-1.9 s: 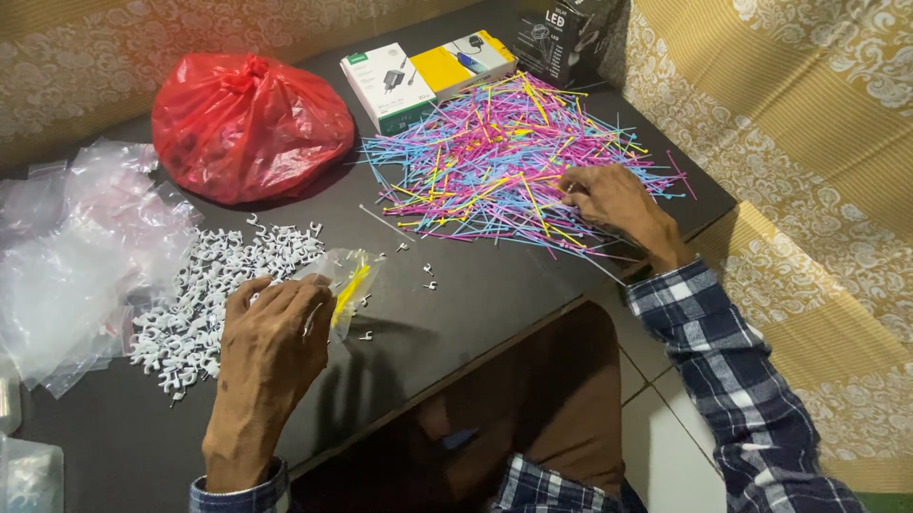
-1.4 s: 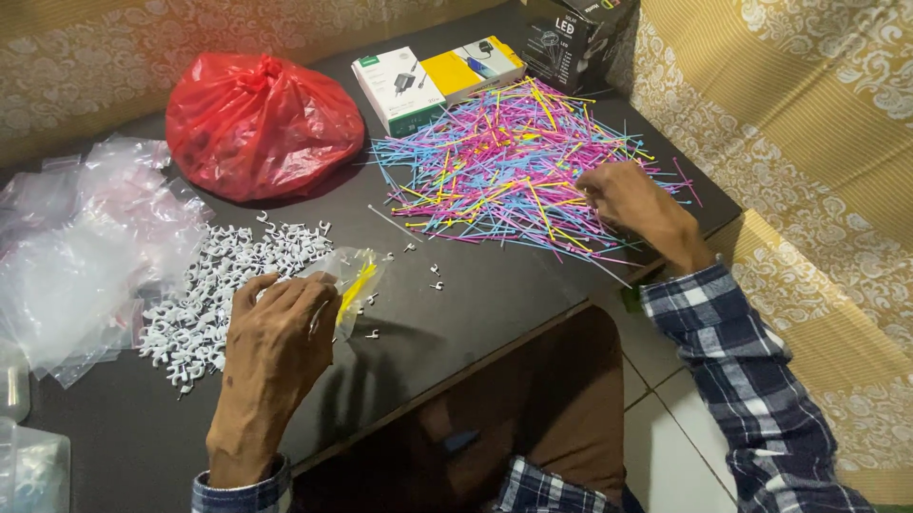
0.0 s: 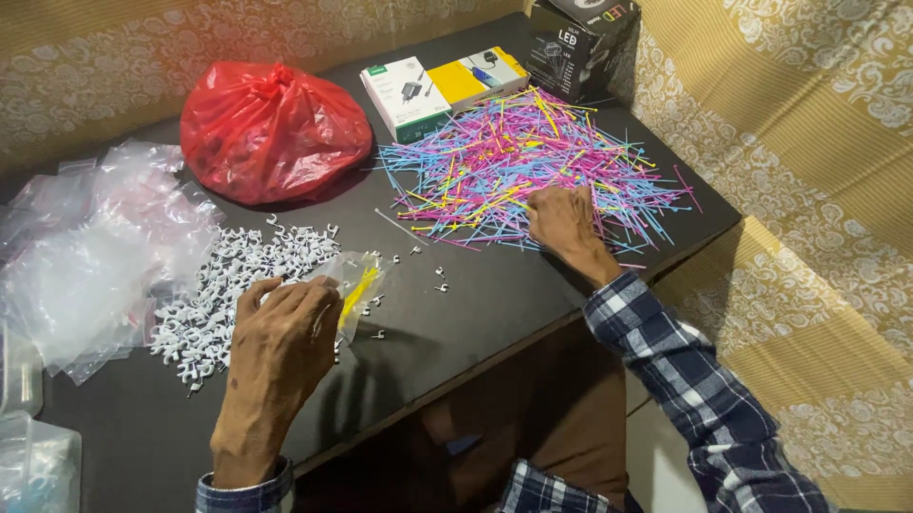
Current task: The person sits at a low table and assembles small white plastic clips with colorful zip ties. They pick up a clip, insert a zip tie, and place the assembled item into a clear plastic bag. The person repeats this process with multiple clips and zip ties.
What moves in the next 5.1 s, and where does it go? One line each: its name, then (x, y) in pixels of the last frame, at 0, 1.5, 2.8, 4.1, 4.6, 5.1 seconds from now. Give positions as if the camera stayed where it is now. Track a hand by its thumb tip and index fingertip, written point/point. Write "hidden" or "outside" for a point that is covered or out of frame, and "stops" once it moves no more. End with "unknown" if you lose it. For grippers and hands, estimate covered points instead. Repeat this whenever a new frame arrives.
small clear bag of yellow zip ties: (354, 291) (357, 288) (351, 294) (418, 272) (421, 261) (415, 266)
few yellow zip ties: hidden (398, 228) (355, 264) hidden hidden hidden
few yellow zip ties: hidden hidden hidden (488, 245) (487, 217) (478, 204)
left hand: (326, 304)/(335, 297) (338, 301)/(338, 299) (344, 296)/(341, 296) (394, 271)/(400, 268) (402, 260)/(405, 260) (394, 266)/(397, 268)
right hand: (534, 211)/(537, 219) (392, 232)/(386, 223) (351, 270)/(345, 263) (493, 222)/(491, 214) (513, 211)/(500, 214) (494, 207)/(487, 200)

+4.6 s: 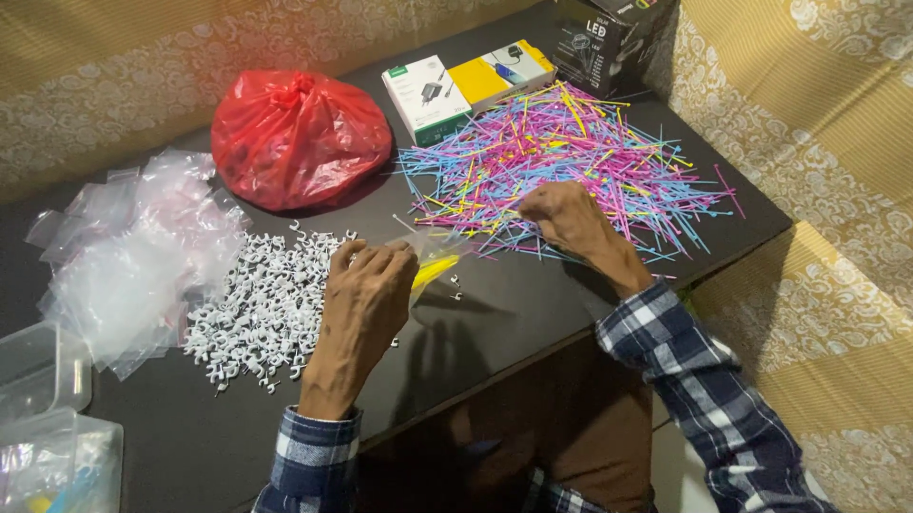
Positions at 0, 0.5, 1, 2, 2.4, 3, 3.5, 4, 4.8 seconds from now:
small clear bag of yellow zip ties: (429, 269) (423, 275) (419, 272) (409, 276) (411, 274) (419, 276) (428, 276) (412, 281) (405, 277)
few yellow zip ties: (506, 218) (499, 204) (514, 195) (522, 173) (545, 149) (446, 224) hidden hidden hidden
left hand: (411, 269)/(413, 269) (402, 275)/(405, 277) (396, 273)/(397, 276) (389, 278)/(392, 277) (391, 278)/(392, 281) (400, 275)/(402, 273) (409, 279)/(411, 274) (388, 285)/(391, 283) (381, 281)/(384, 281)
right hand: (534, 212)/(520, 215) (515, 206)/(508, 200) (529, 197)/(521, 191) (529, 179)/(530, 173) (553, 169)/(540, 167) (481, 217)/(463, 210) (447, 248)/(424, 233) (475, 201)/(465, 191) (483, 194)/(495, 187)

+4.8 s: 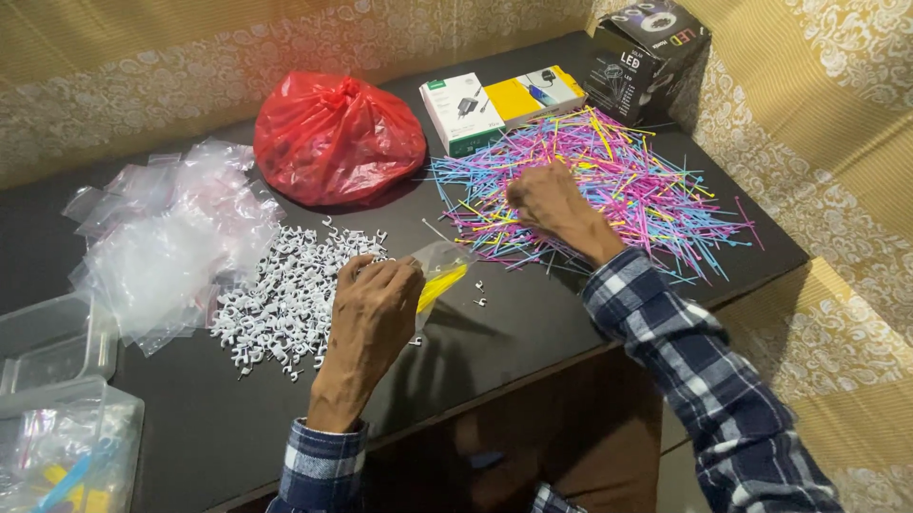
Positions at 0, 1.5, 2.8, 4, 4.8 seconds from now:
yellow zip tie: hidden (550, 173) hidden (499, 209) hidden
right hand: (514, 207)/(525, 202) (548, 186)/(546, 176) (493, 245)/(491, 237) (510, 202)/(505, 187) (480, 273)/(459, 206)

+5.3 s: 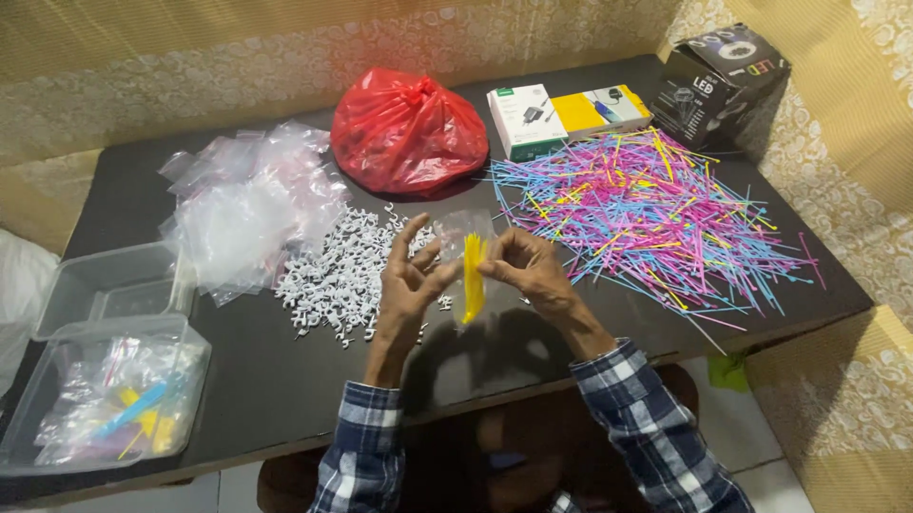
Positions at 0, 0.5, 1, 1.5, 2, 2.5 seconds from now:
small clear bag of yellow zip ties: (469, 268) (453, 282) (450, 284) (447, 287) (438, 274) (436, 280)
left hand: (457, 267)/(426, 217) (442, 264)/(437, 243) (433, 259)/(443, 257) (455, 267)/(449, 257) (444, 261)/(436, 252) (437, 270)/(437, 260)
right hand: (477, 269)/(492, 261) (459, 266)/(470, 264) (463, 251)/(465, 257) (464, 249)/(463, 259) (447, 275)/(451, 265) (452, 268)/(453, 269)

